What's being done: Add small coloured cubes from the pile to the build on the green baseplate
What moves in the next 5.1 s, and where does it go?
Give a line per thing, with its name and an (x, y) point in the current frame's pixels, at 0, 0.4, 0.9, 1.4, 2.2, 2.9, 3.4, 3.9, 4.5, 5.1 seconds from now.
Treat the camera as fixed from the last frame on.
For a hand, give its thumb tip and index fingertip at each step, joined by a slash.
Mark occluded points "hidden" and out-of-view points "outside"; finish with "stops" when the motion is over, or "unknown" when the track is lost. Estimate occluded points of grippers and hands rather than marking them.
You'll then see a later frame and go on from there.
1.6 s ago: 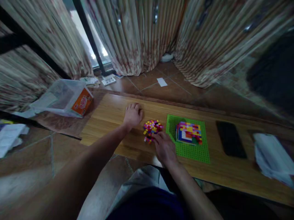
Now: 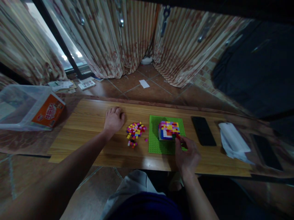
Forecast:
small dark red cube: hidden hidden hidden hidden (144, 143) (175, 134) (174, 133) (174, 133) hidden hidden
right hand: (178, 139)/(179, 137) (178, 140)/(177, 137) (179, 145)/(178, 137) (151, 153)/(147, 148) (146, 145)/(142, 144) (177, 137)/(174, 135) (176, 134)/(177, 132) (176, 134)/(177, 130) (148, 144)/(146, 141) (146, 144)/(143, 145)

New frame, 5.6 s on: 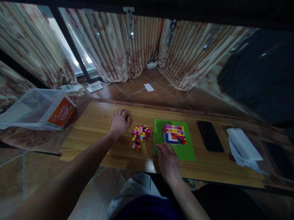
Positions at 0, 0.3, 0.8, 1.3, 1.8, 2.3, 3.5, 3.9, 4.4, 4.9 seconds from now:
magenta cube: (157, 145) (176, 141) (179, 138) (178, 137) (178, 137) (177, 139) hidden hidden hidden hidden
yellow cube: hidden hidden hidden hidden hidden hidden (145, 149) (173, 147) (180, 141) (179, 139)
right hand: (159, 148)/(154, 147) (178, 145)/(175, 141) (180, 140)/(178, 138) (180, 139)/(180, 137) (179, 137)/(181, 136) (178, 140)/(182, 138) (146, 150)/(143, 148) (175, 151)/(171, 145) (182, 144)/(181, 140) (182, 142)/(180, 139)

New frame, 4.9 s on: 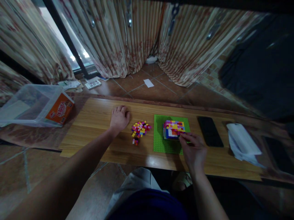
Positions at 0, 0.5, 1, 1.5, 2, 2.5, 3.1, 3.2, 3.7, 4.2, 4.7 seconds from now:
orange-red cube: hidden hidden (136, 143) (136, 143) (136, 143) (136, 143) (153, 142) (157, 142) (175, 141) (178, 134) (179, 134)
right hand: (182, 137)/(180, 135) (182, 136)/(181, 136) (182, 136)/(180, 135) (183, 133)/(183, 133) (184, 133)/(184, 130) (185, 136)/(188, 131) (137, 146)/(135, 144) (137, 145)/(135, 145) (177, 144)/(175, 140) (180, 137)/(180, 135) (179, 135)/(182, 132)

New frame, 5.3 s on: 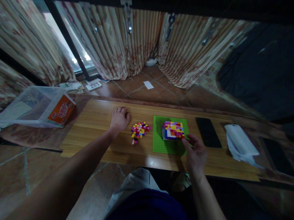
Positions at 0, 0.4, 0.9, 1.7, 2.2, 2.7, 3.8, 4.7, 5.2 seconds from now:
orange cube: hidden hidden hidden hidden hidden (144, 138) (150, 142) (179, 138) (179, 138)
right hand: (183, 139)/(187, 135) (168, 149)/(167, 146) (141, 138)/(139, 132) (144, 143)/(146, 140) (146, 140)/(144, 138) (149, 143)/(143, 138) (152, 143)/(149, 140) (180, 140)/(179, 138) (180, 137)/(183, 135)

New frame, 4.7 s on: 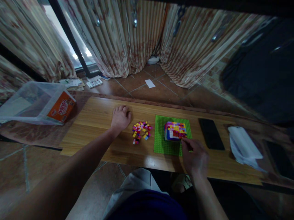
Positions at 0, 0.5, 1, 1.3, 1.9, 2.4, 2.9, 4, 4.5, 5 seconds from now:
dark pink cube: hidden hidden hidden hidden hidden hidden hidden (150, 132) (152, 139) (180, 141)
right hand: (184, 141)/(182, 139) (183, 139)/(186, 136) (194, 141)/(192, 141) (176, 147)/(174, 145) (150, 135)/(149, 134) (149, 137)/(147, 134) (149, 136)/(147, 137) (152, 134)/(148, 133) (153, 140)/(151, 139) (182, 144)/(180, 143)

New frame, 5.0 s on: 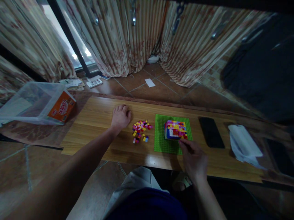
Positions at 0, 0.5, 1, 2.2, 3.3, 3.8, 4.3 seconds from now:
light blue cube: (147, 140) (147, 140) (147, 140) (147, 140) (136, 132) (148, 133) hidden
left hand: (130, 113)/(130, 109) (130, 113)/(129, 108) (130, 113)/(129, 108) (144, 142)/(148, 139) (139, 134)/(141, 131) (149, 134)/(149, 135) (149, 131)/(152, 133)
right hand: (182, 143)/(179, 141) (182, 138)/(180, 137) (180, 136)/(183, 137) (193, 140)/(190, 139) stops

